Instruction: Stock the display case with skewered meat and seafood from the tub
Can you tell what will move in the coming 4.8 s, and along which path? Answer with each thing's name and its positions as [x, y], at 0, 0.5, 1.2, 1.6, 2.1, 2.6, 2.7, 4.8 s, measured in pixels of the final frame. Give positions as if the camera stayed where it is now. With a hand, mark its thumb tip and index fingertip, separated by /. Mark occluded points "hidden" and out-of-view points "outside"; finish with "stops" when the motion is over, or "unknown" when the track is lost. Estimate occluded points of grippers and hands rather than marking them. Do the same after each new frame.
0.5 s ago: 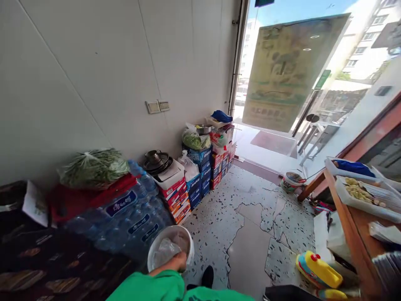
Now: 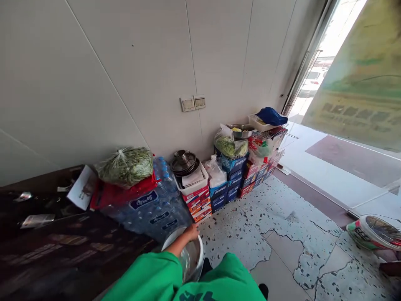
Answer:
steel tray: hidden hidden hidden hidden hidden hidden [233, 158] outside
left hand: [200, 231]/[200, 229] [180, 196]/[182, 196] [215, 167]/[214, 154] [228, 156]/[235, 146] [226, 151]/[230, 146] [227, 147]/[232, 142] [227, 146]/[231, 141] outside

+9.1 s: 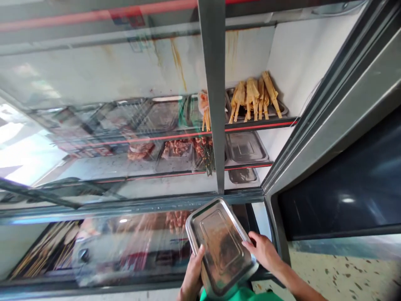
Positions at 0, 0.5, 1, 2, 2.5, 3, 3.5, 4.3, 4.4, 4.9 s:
steel tray: [221, 245] [233, 234] [256, 211] [214, 173] [212, 174] [205, 178] [205, 178] [205, 178] [205, 178] [192, 180]
steel tray: hidden [206, 241] [222, 246] [206, 243] [207, 241] [218, 238] [255, 215] [228, 196] [223, 193] [207, 182]
steel tray: hidden hidden hidden hidden hidden hidden [214, 244] [198, 258] [197, 261] [193, 264]
left hand: [206, 244]/[210, 241] [212, 234]/[219, 234] [204, 240]/[213, 243] [189, 244]/[200, 241] [190, 243]/[201, 241] [195, 237]/[209, 236] [196, 239]/[209, 236] [179, 262]/[190, 255] [176, 269]/[186, 262] [174, 274]/[183, 269]
right hand: [242, 239]/[247, 244] [259, 232]/[265, 238] [286, 210]/[290, 213] [227, 169]/[229, 170] [228, 175]/[231, 175] [232, 225]/[240, 229] [272, 213]/[278, 214] unknown

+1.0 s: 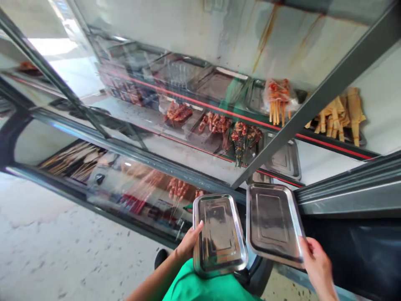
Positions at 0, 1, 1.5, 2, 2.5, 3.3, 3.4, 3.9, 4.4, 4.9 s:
steel tray: [274, 223] [233, 166] [231, 167] [225, 167] [225, 167] [225, 167] [225, 167] [212, 163] [200, 159] [198, 158]
steel tray: [218, 234] [206, 224] [207, 223] [217, 225] [259, 224] [239, 194] [236, 189] [225, 172] stops
steel tray: hidden hidden hidden hidden [212, 229] [192, 232] [189, 234] [185, 235] [189, 228] [188, 229]
left hand: [205, 221]/[210, 227] [191, 217]/[199, 219] [192, 217]/[200, 220] [199, 215]/[210, 219] [199, 216]/[209, 219] [176, 227]/[185, 226] [171, 231]/[179, 230] [167, 234]/[174, 233] [169, 229]/[175, 228] [169, 229]/[178, 226]
right hand: [296, 236]/[296, 240] [244, 169]/[246, 170] [243, 174]/[246, 175] [234, 221]/[239, 228] [279, 231]/[282, 234] unknown

